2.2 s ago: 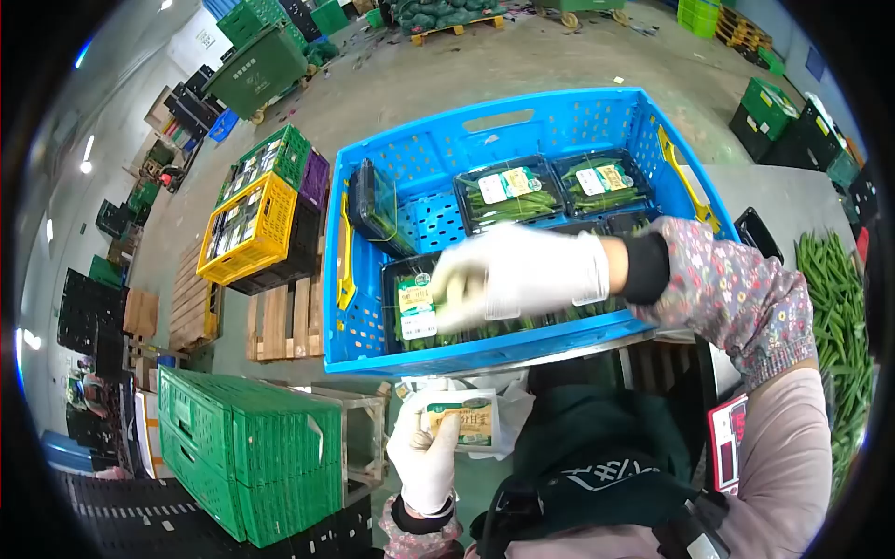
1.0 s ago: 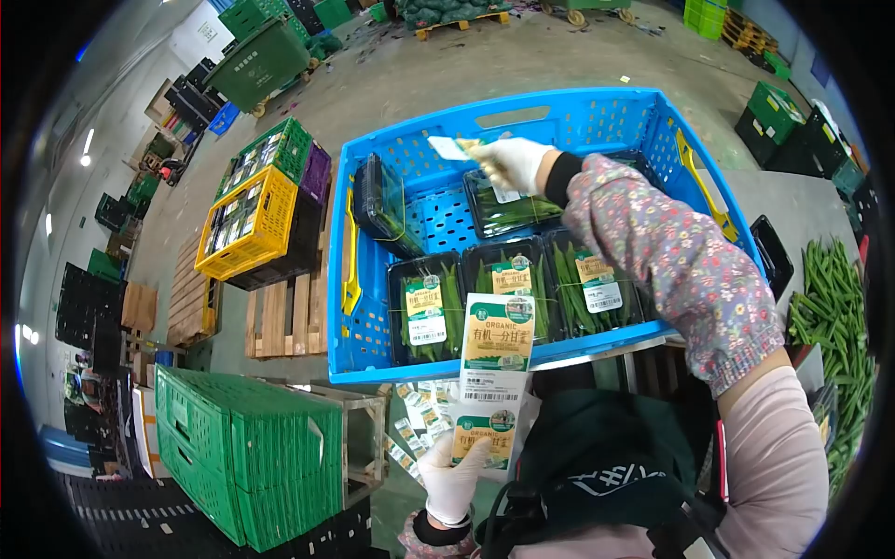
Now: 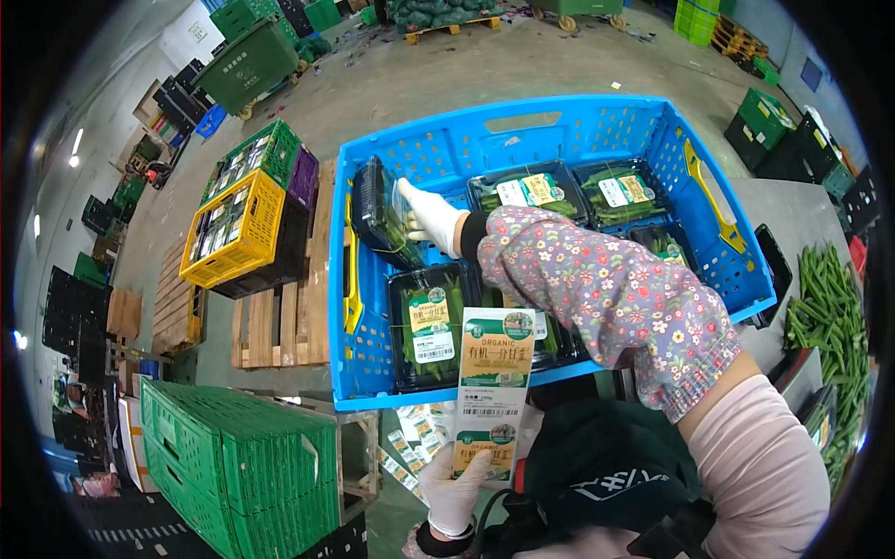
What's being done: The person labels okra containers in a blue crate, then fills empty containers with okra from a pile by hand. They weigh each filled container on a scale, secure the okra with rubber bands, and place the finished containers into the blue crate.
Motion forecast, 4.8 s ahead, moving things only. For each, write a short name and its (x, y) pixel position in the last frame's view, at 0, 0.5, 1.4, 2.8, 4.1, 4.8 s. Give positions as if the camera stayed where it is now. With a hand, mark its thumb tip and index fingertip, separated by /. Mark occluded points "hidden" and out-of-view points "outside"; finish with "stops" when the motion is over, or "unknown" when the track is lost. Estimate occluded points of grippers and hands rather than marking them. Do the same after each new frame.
strip of product labels: (492, 393) (488, 401) (498, 485) (678, 412) hidden (662, 409)
left hand: (485, 451)/(479, 441) (488, 468)/(481, 454) outside/(519, 554) (731, 436)/(725, 434) (810, 414)/(812, 398) (833, 422)/(836, 367)
right hand: (397, 180)/(400, 199) (357, 155)/(366, 179) (526, 515)/(534, 478) (707, 515)/(706, 502) (800, 496)/(803, 486) (811, 493)/(823, 466)

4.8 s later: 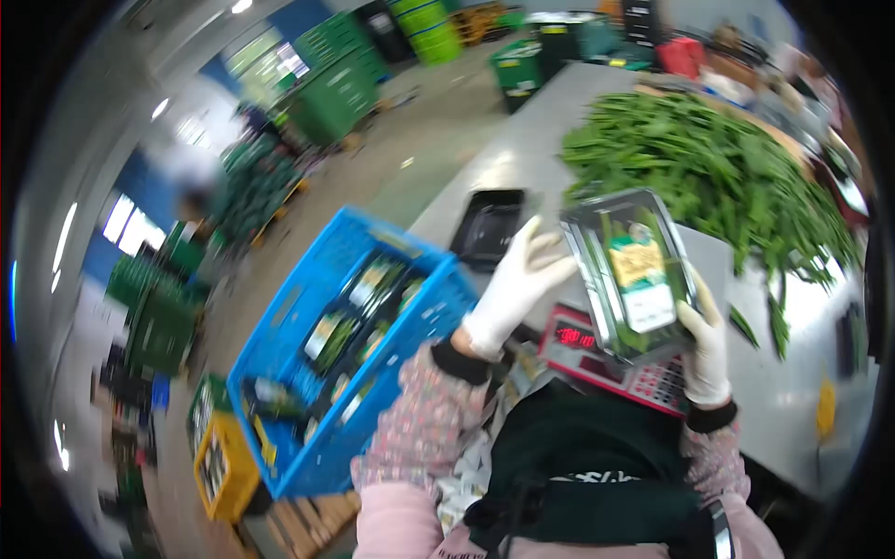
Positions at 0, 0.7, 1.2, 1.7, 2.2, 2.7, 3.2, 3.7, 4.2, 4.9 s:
labeled lidded okra container: (632, 275) (414, 359) (442, 380) (256, 354) (285, 382) (285, 382) (283, 385) (286, 383) (289, 379) (263, 381)
left hand: (567, 258)/(540, 219) (352, 371)/(360, 340) (392, 408)/(389, 377) (230, 365)/(230, 357) (271, 367)/(261, 377) (262, 348)/(240, 334) (265, 391)/(262, 375) (295, 391)/(284, 365) (303, 401)/(296, 375) (312, 320)/(289, 292)
right hand: (681, 306)/(682, 266) (554, 339)/(505, 326) (494, 353)/(486, 342) (539, 348)/(519, 341) (543, 359)/(529, 361) (535, 369)/(522, 371) (569, 394)/(554, 391) (571, 395)/(557, 392) (550, 391)/(539, 388) (565, 396)/(551, 391)

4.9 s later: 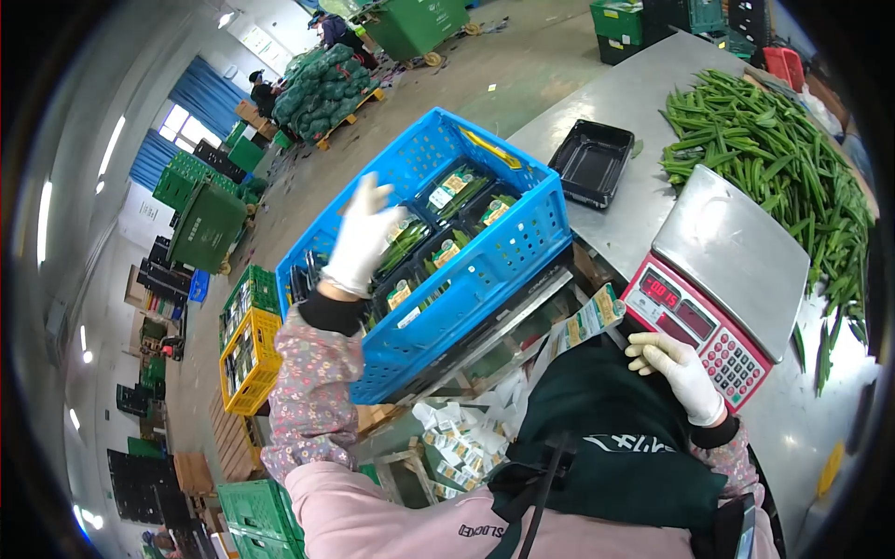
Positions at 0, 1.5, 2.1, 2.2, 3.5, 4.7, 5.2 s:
right hand: (649, 349)/(633, 341) (691, 402)/(681, 386) (790, 405)/(785, 393) (803, 416)/(801, 404) unknown

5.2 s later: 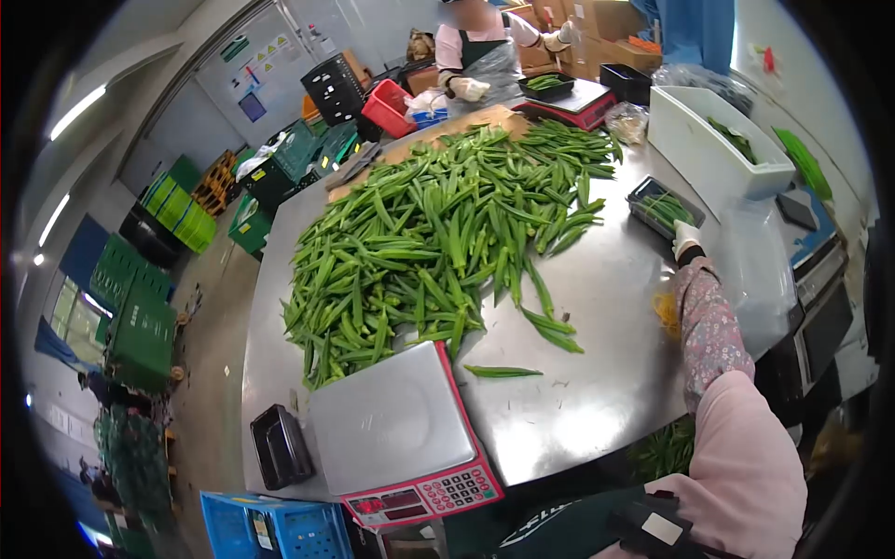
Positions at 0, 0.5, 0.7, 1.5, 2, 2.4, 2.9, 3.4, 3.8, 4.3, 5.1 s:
unlabeled lidded okra container: (660, 216) (652, 212) (603, 210) (325, 535) (242, 545) (256, 525) stops
black plastic tray: (281, 446) (281, 446) (281, 446) (281, 446) (281, 446) (281, 446) (281, 446) (278, 444) (277, 440) (345, 422) (380, 421)
single okra pod: (502, 372) (502, 372) (502, 372) (502, 372) (502, 372) (502, 372) (502, 372) (493, 372) (488, 375) (492, 387) (492, 387)
small bunch of okra pods: (554, 331) (554, 331) (554, 331) (554, 331) (554, 331) (554, 331) (554, 331) (554, 331) (554, 331) (543, 332) (506, 389)

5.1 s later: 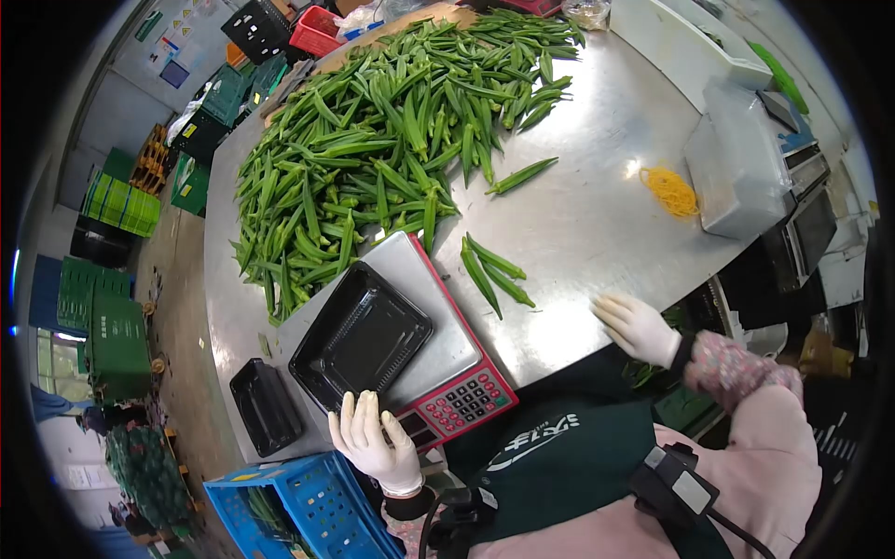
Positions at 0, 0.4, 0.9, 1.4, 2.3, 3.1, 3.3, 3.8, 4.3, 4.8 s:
handful of okra pods: hidden hidden hidden hidden (517, 184) (524, 219) (535, 235) (528, 236) (530, 238) (539, 234)
left hand: (381, 410)/(371, 395) (374, 432)/(362, 417) (377, 442)/(370, 425) (386, 439)/(382, 422) (393, 454)/(392, 437) (397, 459)/(393, 443) (395, 461)/(395, 444) (396, 460)/(396, 448) (403, 457)/(400, 440) (403, 455)/(404, 439)
right hand: (610, 332)/(599, 310) (684, 300)/(684, 286) (429, 221)/(397, 196) (455, 205)/(441, 187) (528, 171)/(539, 170) (520, 237)/(525, 214) (551, 215)/(554, 202) (542, 232)/(547, 205) (558, 247)/(563, 240) (565, 256)/(570, 249)

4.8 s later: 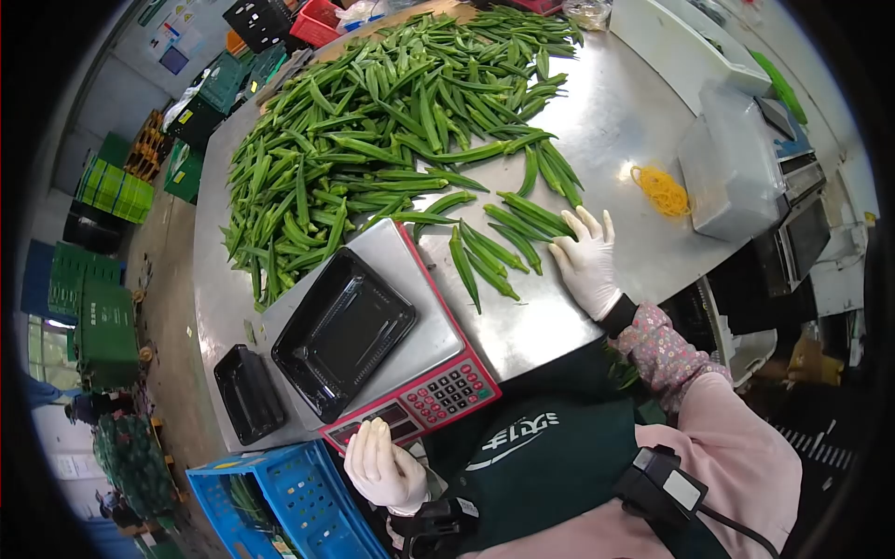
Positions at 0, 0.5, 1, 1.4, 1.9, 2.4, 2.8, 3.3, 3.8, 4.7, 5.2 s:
handful of okra pods: (527, 226) (526, 226) (532, 228) (535, 230) (527, 228) (483, 249) (516, 215) (529, 222) (358, 340) (363, 330) (371, 344)
right hand: (553, 249)/(559, 243) (550, 244)/(554, 241) (560, 234)/(566, 225) (567, 212)/(570, 211) (533, 238)/(553, 207) (468, 280)/(495, 210) (530, 230)/(529, 190) (534, 224)/(492, 211) (386, 352)/(326, 307) (666, 330)/(661, 314) (560, 179)/(589, 160)

